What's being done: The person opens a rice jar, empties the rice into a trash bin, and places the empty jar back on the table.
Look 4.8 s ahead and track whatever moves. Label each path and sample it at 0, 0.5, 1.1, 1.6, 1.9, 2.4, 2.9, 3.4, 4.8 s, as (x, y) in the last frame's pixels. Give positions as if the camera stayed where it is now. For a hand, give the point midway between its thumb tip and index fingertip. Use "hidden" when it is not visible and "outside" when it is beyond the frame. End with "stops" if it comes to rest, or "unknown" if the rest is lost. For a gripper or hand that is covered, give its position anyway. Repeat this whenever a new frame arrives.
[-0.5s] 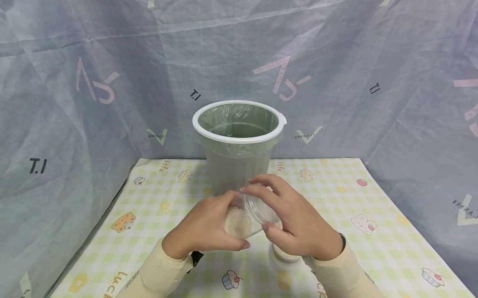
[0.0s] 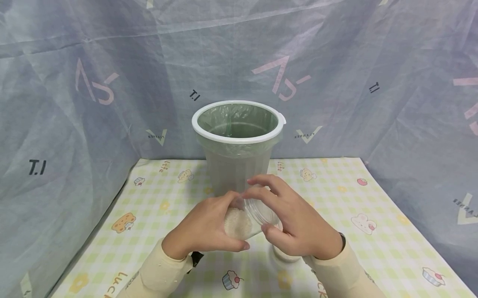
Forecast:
clear plastic rice jar: (245, 217) (245, 218) (243, 219) (238, 209) (231, 203) (226, 196) (221, 189) (218, 183) (215, 180)
clear round jar lid: (262, 209) (262, 209) (262, 210) (267, 209) (268, 207) (267, 206) (261, 211) (255, 217) (246, 231)
left hand: (246, 225) (246, 227) (245, 227) (238, 218) (234, 210) (228, 204) (226, 196) (223, 191) (219, 188)
right hand: (257, 210) (250, 211) (252, 211) (253, 204) (254, 199) (256, 198) (248, 207) (243, 214) (234, 233)

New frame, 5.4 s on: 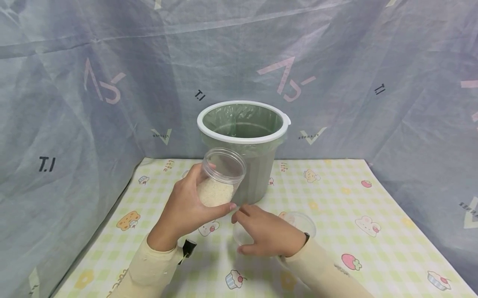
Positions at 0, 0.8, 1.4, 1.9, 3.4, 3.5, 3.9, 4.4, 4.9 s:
clear round jar lid: (247, 236) (246, 245) (246, 251) stops
right hand: (237, 237) (237, 251) (237, 260) (238, 261) (236, 261) (236, 261) (234, 256) (234, 239) (237, 210)

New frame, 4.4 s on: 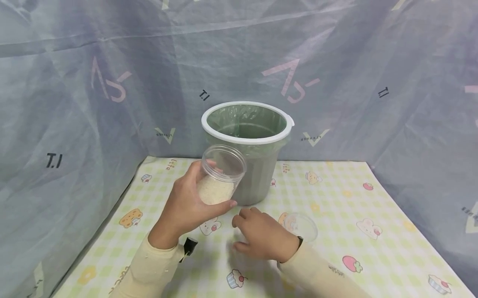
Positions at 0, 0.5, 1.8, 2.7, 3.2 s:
right hand: (236, 238) (240, 209) (258, 149) (263, 123) (267, 115)

